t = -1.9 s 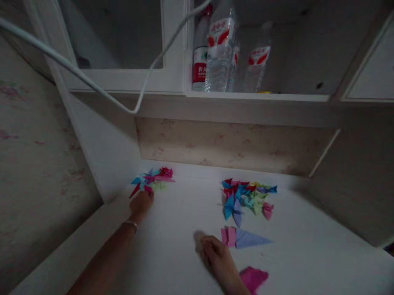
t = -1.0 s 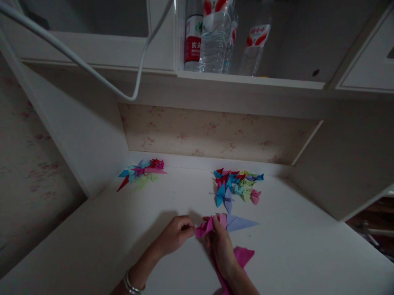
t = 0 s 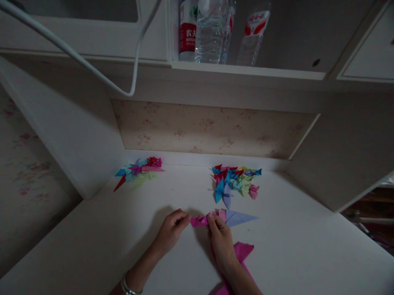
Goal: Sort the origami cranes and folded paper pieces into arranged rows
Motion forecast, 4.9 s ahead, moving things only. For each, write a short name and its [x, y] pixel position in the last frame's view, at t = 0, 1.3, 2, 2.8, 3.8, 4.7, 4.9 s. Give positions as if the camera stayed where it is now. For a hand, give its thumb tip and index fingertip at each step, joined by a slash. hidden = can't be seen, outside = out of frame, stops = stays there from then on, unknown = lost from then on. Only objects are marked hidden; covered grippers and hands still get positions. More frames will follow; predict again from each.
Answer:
magenta origami crane: [199, 221] [201, 221] [200, 220] [200, 221] [201, 221] [203, 217] [206, 207]
left hand: [191, 216]/[186, 227] [193, 217]/[193, 226] [192, 216]/[192, 225] [193, 217]/[192, 226] [194, 217]/[193, 226] [193, 216]/[191, 227] [197, 204]/[197, 212]
right hand: [209, 214]/[206, 225] [212, 214]/[209, 226] [212, 214]/[209, 226] [212, 214]/[208, 226] [212, 214]/[210, 227] [214, 213]/[211, 222] [216, 214]/[212, 218]

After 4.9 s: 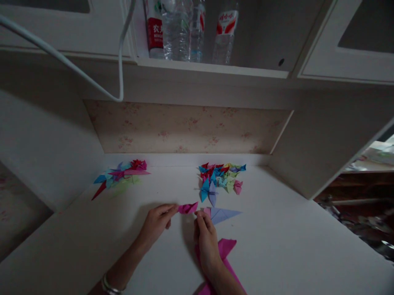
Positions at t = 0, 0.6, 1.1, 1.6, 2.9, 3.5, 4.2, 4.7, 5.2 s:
magenta origami crane: [188, 208] [213, 166] hidden hidden hidden hidden hidden hidden hidden
left hand: [178, 206]/[179, 214] [209, 165]/[210, 166] [218, 165]/[220, 167] [220, 168]/[219, 167] [224, 172]/[221, 169] [225, 173]/[223, 169] [221, 167]/[220, 167] [181, 210]/[183, 214] [153, 223]/[153, 228]
right hand: [198, 214]/[195, 218] [195, 213]/[189, 220] [191, 212]/[187, 220] [191, 213]/[185, 221] [190, 213]/[184, 221] [189, 214]/[184, 221] [190, 214]/[186, 222] [197, 212]/[196, 216] [168, 197]/[167, 201]

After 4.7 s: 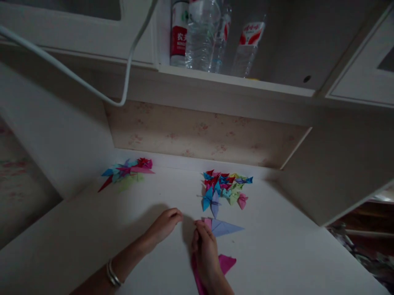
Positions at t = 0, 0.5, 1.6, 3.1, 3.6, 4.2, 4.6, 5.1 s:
large light green origami pinwheel: [127, 182] [127, 182] [122, 192] [126, 201] [182, 206] [235, 290] [228, 272] [228, 272]
left hand: [181, 217]/[183, 221] [152, 226]/[152, 231] [155, 225]/[155, 227] unknown
right hand: [198, 222]/[196, 226] [170, 201]/[168, 205] [131, 190]/[130, 191] [125, 202]/[130, 193] [188, 206]/[191, 191] outside/[242, 288] [251, 294]/[255, 279] [182, 224]/[180, 224]

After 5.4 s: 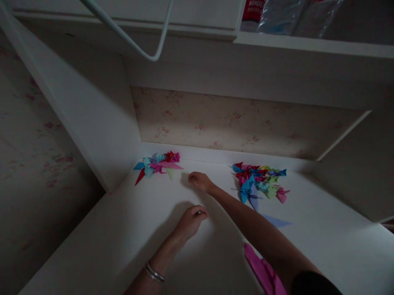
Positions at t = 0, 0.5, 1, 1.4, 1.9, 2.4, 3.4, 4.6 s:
pink folded paper triangle: [171, 166] [169, 163] [186, 168] [214, 207] [216, 213] [216, 213] [233, 220] [279, 222]
left hand: [207, 214]/[208, 217] [208, 212]/[211, 213] [210, 209]/[207, 212] [207, 208]/[205, 218] [210, 216]/[199, 194] [211, 218]/[198, 191] [219, 219]/[213, 228] [216, 216]/[213, 216]
right hand: [190, 180]/[188, 180] [176, 173]/[176, 170] [199, 180]/[195, 179] [240, 222]/[234, 216] [248, 224]/[236, 220] [243, 225]/[234, 219] [252, 220]/[247, 233] [293, 221]/[294, 220]

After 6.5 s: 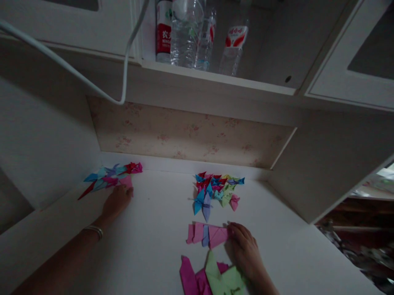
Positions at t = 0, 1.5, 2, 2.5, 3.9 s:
pink folded paper triangle: [127, 183] [139, 203] [167, 227] [183, 225] [177, 235]
left hand: [131, 193]/[130, 190] [135, 219]/[137, 222] [167, 245]/[165, 254] [168, 243]/[166, 253] [163, 241]/[169, 234]

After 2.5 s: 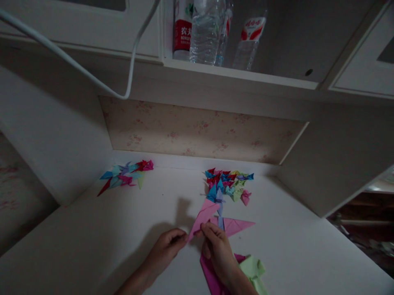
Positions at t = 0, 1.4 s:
pink folded paper triangle: [204, 217] [201, 227]
left hand: [189, 234]/[186, 244] [184, 232]/[188, 226]
right hand: [203, 224]/[198, 234] [223, 217]/[224, 212]

